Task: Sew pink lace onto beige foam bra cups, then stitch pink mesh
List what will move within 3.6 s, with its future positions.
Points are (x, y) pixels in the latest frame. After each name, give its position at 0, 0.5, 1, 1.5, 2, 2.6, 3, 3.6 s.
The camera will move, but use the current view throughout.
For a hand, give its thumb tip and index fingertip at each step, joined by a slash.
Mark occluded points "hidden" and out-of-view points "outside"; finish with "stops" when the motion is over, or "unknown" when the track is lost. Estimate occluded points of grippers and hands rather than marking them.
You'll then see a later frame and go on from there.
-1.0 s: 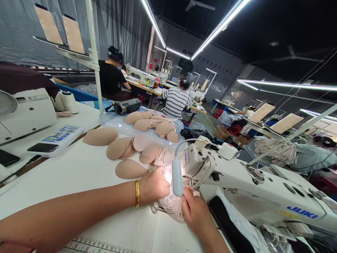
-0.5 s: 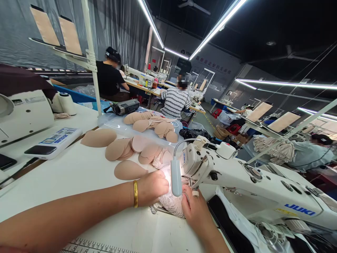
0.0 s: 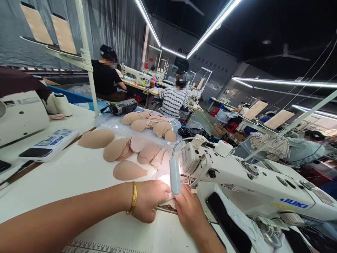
beige bra cup with pink lace: (167, 190) (168, 194) (169, 192) (170, 192) (170, 193) (170, 192) (168, 186) (168, 180)
left hand: (153, 210)/(162, 206) (158, 194)/(164, 197) (159, 188)/(159, 193) unknown
right hand: (180, 197)/(170, 192) (185, 201)/(171, 192) (185, 196)/(173, 182) (186, 196)/(175, 183) (187, 190)/(180, 185) (186, 195)/(178, 191) (181, 204)/(174, 207) (180, 198)/(172, 197)

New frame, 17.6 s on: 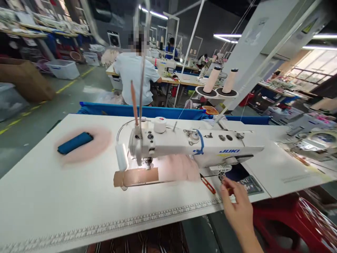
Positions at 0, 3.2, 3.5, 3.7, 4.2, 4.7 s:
blue thread cone: (75, 143) hidden (62, 122) stops
sheer pink mesh piece: hidden hidden hidden hidden (143, 210) (115, 226)
right hand: (223, 189)/(222, 180) (162, 207)/(159, 206) (165, 190)/(161, 184) (154, 198)/(151, 201) (159, 196)/(154, 185) (121, 219)/(123, 214)

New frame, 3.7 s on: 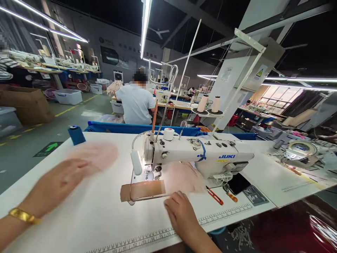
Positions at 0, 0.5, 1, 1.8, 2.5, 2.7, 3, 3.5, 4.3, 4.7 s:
sheer pink mesh piece: hidden (157, 217) (131, 235) (146, 209) (146, 204) stops
left hand: (88, 170)/(90, 164) (136, 225)/(142, 218) (117, 244)/(120, 244) (139, 196)/(137, 195) (143, 189)/(142, 192) (144, 188)/(141, 191) (144, 187)/(140, 189) (144, 189)/(140, 190) (141, 187)/(140, 187) (142, 184)/(140, 193)
right hand: (168, 204)/(164, 207) (173, 201)/(167, 190) (138, 224)/(139, 219) (147, 202)/(149, 198) (143, 185)/(145, 189) (144, 184)/(146, 189) (143, 184)/(145, 188) (145, 186)/(146, 191) (146, 184)/(147, 190) (148, 183)/(145, 189)

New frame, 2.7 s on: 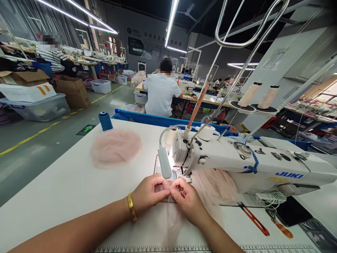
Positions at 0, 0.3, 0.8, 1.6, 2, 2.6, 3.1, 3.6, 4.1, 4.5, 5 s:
sheer pink mesh piece: (173, 214) (172, 214) (173, 216) (172, 215) (170, 212) (170, 209) (169, 209) (175, 205) (177, 205) (177, 204) (170, 214)
left hand: (171, 193)/(167, 195) (171, 192)/(166, 192) (171, 194)/(166, 194) (166, 188)/(165, 187) (167, 185)/(165, 195) (166, 189)/(166, 189) (165, 188)/(166, 188) (167, 187)/(170, 187) (173, 191)/(175, 186) (170, 189)/(174, 186) (163, 195)/(166, 191)
right hand: (171, 188)/(172, 193) (170, 188)/(171, 191) (172, 190)/(172, 196) (171, 186)/(173, 193) (173, 184)/(169, 191) (176, 184)/(168, 185) (178, 184)/(170, 182) (209, 219)/(200, 207) outside/(331, 246) outside (176, 195)/(169, 196)

